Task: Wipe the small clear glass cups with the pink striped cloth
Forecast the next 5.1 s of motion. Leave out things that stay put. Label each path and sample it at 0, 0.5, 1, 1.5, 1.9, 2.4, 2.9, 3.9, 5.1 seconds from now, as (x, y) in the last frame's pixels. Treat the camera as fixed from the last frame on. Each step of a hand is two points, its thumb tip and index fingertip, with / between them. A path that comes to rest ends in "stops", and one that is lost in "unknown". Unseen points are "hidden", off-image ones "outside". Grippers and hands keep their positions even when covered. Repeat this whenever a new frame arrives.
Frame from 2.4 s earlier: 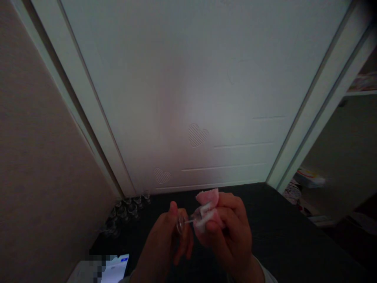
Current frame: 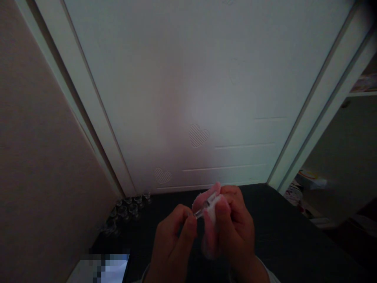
small clear stemmed glass: (204, 208) (202, 205) (196, 209) (197, 208) (197, 207) (196, 209) (206, 205) (205, 207) (201, 204)
left hand: (194, 214)/(196, 238) (190, 209)/(195, 208) (184, 206)/(192, 212) (186, 208)/(194, 211) (188, 209)/(197, 210) (191, 212)/(198, 211) (200, 215)/(198, 210) (206, 223)/(195, 211) (186, 206)/(192, 230)
right hand: (220, 201)/(206, 213) (215, 198)/(206, 207) (211, 200)/(203, 211) (210, 199)/(204, 212) (210, 200)/(203, 211) (211, 197)/(206, 207) (218, 193)/(211, 205) (217, 192)/(209, 206) (212, 197)/(204, 209)

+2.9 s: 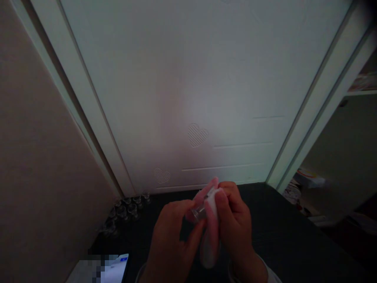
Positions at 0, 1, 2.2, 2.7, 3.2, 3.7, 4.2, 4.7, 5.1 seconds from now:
left hand: (198, 213)/(197, 209) (205, 222)/(193, 209) (185, 205)/(191, 229) (182, 202)/(190, 237) (183, 214)/(188, 239) (185, 210)/(190, 241) (199, 222)/(191, 242) (192, 211)/(191, 242) (192, 209)/(190, 193)
right hand: (217, 191)/(210, 203) (216, 190)/(208, 205) (211, 195)/(202, 207) (209, 196)/(200, 208) (210, 193)/(201, 207) (211, 189)/(202, 205) (211, 188)/(205, 204) (209, 187)/(204, 204) (217, 184)/(209, 196)

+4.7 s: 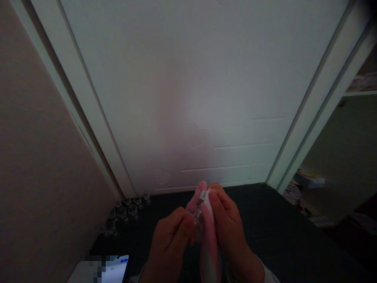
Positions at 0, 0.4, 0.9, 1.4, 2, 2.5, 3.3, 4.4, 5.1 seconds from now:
small clear stemmed glass: (199, 207) (201, 202) (202, 200) (200, 200) (199, 203) (197, 203) (197, 206) (195, 201) (190, 205)
pink and white striped cloth: (207, 224) (211, 222) (211, 220) (209, 217) (207, 218) (205, 218) (204, 217) (199, 215) (202, 211)
left hand: (191, 213)/(190, 243) (191, 210)/(189, 195) (194, 211)/(196, 202) (191, 210)/(190, 200) (188, 213)/(188, 214) (185, 207)/(189, 228) (180, 201)/(188, 235) (181, 205)/(186, 227) (167, 193)/(180, 228)
right hand: (207, 189)/(203, 206) (215, 186)/(208, 198) (213, 185)/(208, 196) (213, 189)/(206, 202) (210, 192)/(202, 206) (208, 193)/(198, 205) (208, 200)/(196, 208) (199, 204)/(195, 204) (192, 211)/(189, 216)

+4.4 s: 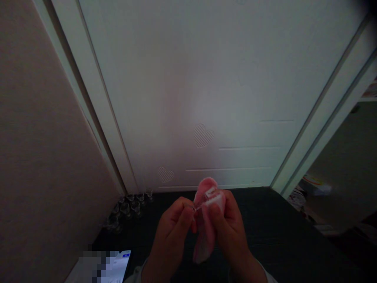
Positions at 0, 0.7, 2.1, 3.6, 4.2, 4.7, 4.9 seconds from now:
small clear stemmed glass: (204, 201) (198, 204) (203, 205) (203, 198) (199, 203) (198, 210) (199, 210)
pink and white striped cloth: (207, 215) (211, 211) (213, 218) (211, 217) (208, 218) (213, 212) (214, 212)
left hand: (191, 204)/(194, 226) (176, 192)/(187, 227) (194, 213)/(191, 200) (192, 212)/(190, 195) (186, 204)/(188, 220) (178, 193)/(186, 236) (182, 196)/(193, 228)
right hand: (208, 204)/(203, 204) (200, 211)/(197, 215) (207, 206)/(207, 211) (208, 200)/(206, 206) (203, 207)/(201, 210) (200, 215)/(203, 223) (204, 217)/(204, 225)

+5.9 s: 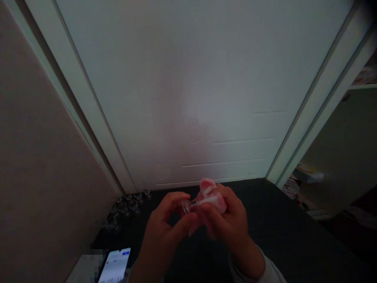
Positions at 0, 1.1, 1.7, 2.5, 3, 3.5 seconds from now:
left hand: (195, 211)/(190, 201) (189, 203)/(194, 198) (189, 204)/(195, 199) (192, 205)/(201, 201) (191, 204)/(194, 197) (188, 201)/(196, 198)
right hand: (200, 200)/(201, 205) (203, 200)/(202, 200) (215, 188)/(203, 199) (211, 184)/(204, 195) (216, 190)/(210, 205) (202, 190)/(204, 196)

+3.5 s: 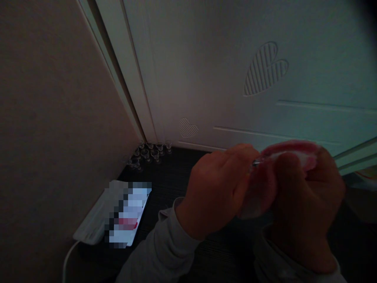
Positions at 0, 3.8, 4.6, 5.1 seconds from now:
small clear stemmed glass: (259, 162) (232, 237) hidden hidden
pink and white striped cloth: (271, 173) (251, 268) hidden hidden
right hand: (275, 152)/(268, 161) (248, 219)/(241, 224) unknown

